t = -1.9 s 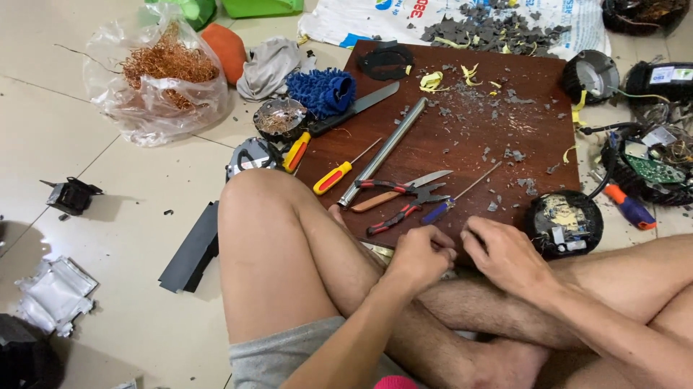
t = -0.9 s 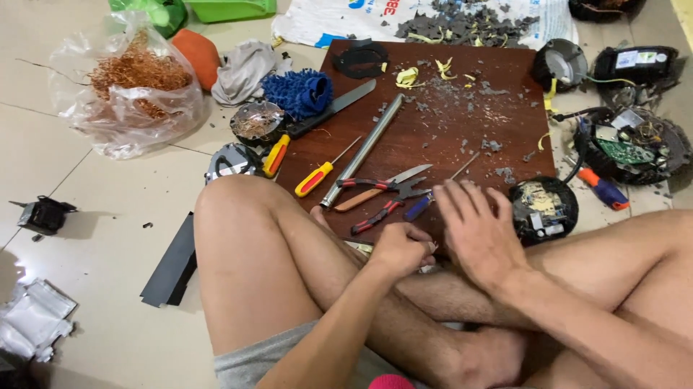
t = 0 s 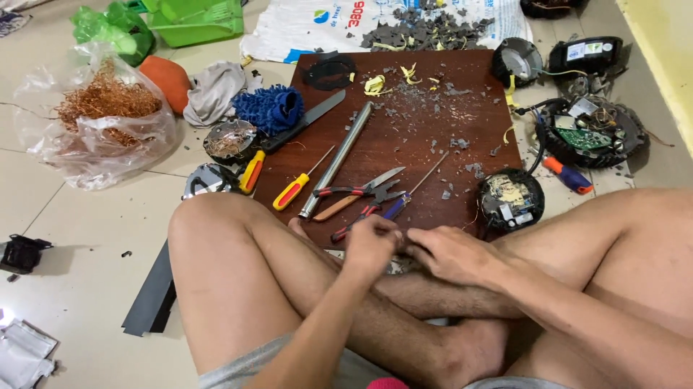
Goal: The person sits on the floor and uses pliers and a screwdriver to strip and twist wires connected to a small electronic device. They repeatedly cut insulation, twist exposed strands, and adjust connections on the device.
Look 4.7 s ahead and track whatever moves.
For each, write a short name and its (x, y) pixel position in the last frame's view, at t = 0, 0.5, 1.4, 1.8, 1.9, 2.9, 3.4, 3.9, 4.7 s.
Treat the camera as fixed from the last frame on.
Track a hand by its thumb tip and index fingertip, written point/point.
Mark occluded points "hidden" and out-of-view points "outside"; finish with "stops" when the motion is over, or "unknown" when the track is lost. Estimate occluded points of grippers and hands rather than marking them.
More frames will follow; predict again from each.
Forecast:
small coil with thin copper wire: (403, 241) (403, 241) (409, 231) (409, 235) (390, 236) (402, 222) (403, 230) (406, 233) (408, 244)
left hand: (400, 237)/(398, 230) (401, 243)/(402, 234) (403, 238)/(400, 228) (405, 238)/(400, 229) (391, 237)/(390, 230) (398, 225)/(396, 222) (402, 236)/(403, 231) (405, 238)/(406, 233) (402, 249)/(405, 242)
right hand: (418, 249)/(405, 247) (419, 223)/(413, 217) (419, 233)/(402, 221) (421, 245)/(405, 232) (416, 247)/(399, 237) (410, 226)/(402, 206) (413, 221)/(417, 219) (421, 228)/(416, 222) (421, 212)/(417, 212)

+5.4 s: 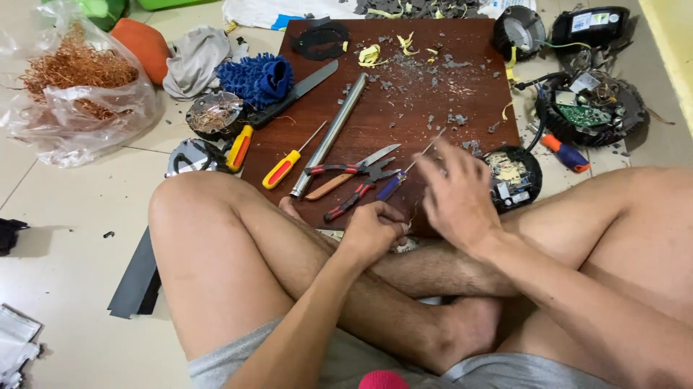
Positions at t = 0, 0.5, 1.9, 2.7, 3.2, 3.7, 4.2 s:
small coil with thin copper wire: (407, 227) (394, 213) (401, 216) (389, 209) (393, 210) (393, 214) (389, 205)
left hand: (404, 235)/(405, 225) (392, 215)/(387, 207) (400, 227)/(399, 215) (389, 213)/(393, 203) (400, 219)/(394, 207) (393, 217)/(395, 212) (388, 207)/(381, 203)
right hand: (428, 194)/(418, 168) (410, 216)/(409, 217) (415, 208)/(417, 211) (417, 202)/(419, 209) (417, 203)/(420, 207) (420, 202)/(421, 206) (421, 198)/(422, 203)

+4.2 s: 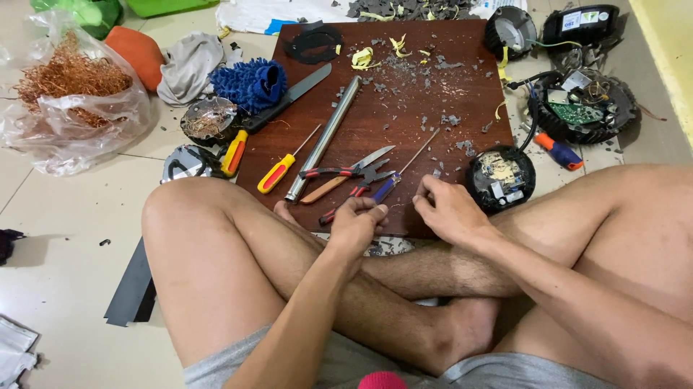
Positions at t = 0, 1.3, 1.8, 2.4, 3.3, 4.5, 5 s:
right hand: (418, 200)/(419, 206) (420, 197)/(426, 201) (422, 192)/(425, 197) (433, 189)/(435, 194) (432, 188)/(435, 195) (441, 183)/(443, 186) (436, 184)/(438, 187)

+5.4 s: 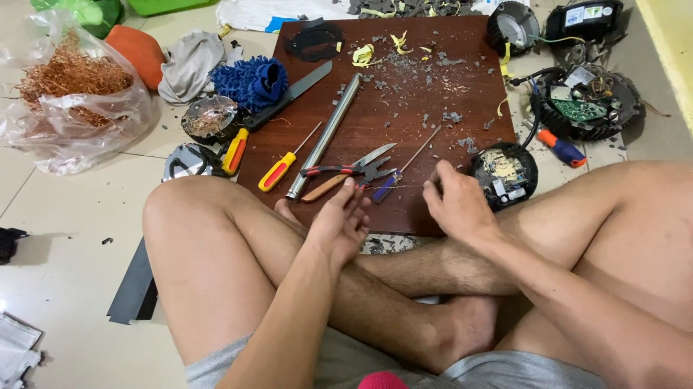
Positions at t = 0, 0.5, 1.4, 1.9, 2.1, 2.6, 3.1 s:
small coil with thin copper wire: (363, 188) (390, 192) (386, 209) (394, 214) (395, 218) (396, 211) (456, 184)
left hand: (350, 180)/(356, 190) (381, 192)/(383, 193) (382, 214)/(389, 206) (391, 220)/(395, 215) (393, 223)/(390, 219) (398, 213)/(395, 210) (474, 193)/(473, 187)
right hand: (429, 184)/(432, 188) (452, 169)/(454, 172) (401, 203)/(409, 169) (403, 216)/(408, 213) (401, 217)/(405, 213) (425, 181)/(424, 186) (469, 112)/(462, 115)

